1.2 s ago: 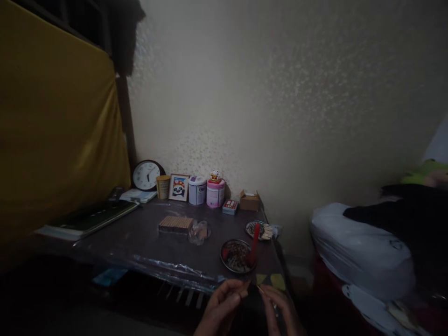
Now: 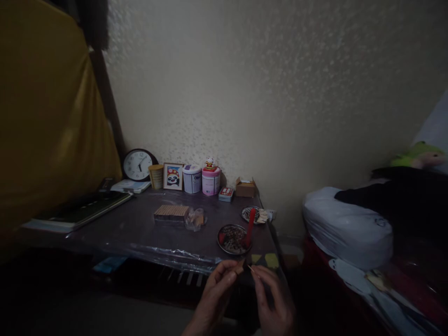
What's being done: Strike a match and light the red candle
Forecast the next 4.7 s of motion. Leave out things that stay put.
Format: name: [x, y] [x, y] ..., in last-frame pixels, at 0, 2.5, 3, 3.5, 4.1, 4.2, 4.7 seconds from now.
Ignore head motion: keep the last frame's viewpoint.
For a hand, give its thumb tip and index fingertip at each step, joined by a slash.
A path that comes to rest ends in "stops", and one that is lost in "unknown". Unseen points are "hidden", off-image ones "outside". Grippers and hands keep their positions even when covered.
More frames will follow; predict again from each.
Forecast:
wooden match: [250, 268] [267, 257] [266, 248] [267, 241] [266, 217] [265, 213] [262, 210]
small brown match striker: [242, 266] [229, 255] [237, 267] [243, 276] stops
left hand: [235, 274]/[236, 266] [219, 263]/[224, 261] [231, 270]/[232, 272] [239, 278]/[238, 280] stops
right hand: [259, 279]/[253, 273] [277, 263]/[274, 260] [276, 254]/[276, 255] [275, 245]/[274, 246] [275, 220]/[276, 221] [273, 216]/[274, 217] [269, 211]/[269, 213]

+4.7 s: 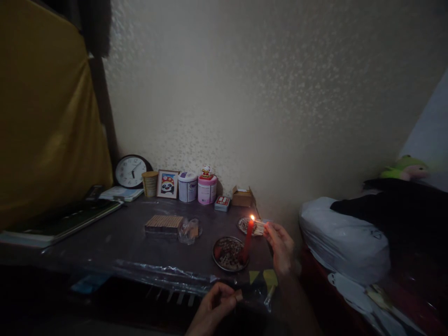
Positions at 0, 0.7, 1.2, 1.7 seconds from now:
wooden match: [260, 222] [260, 222] [261, 222] [307, 214]
right hand: [267, 224]/[267, 226] [267, 225]/[268, 225] [269, 225]/[270, 225] [313, 221]/[312, 222]

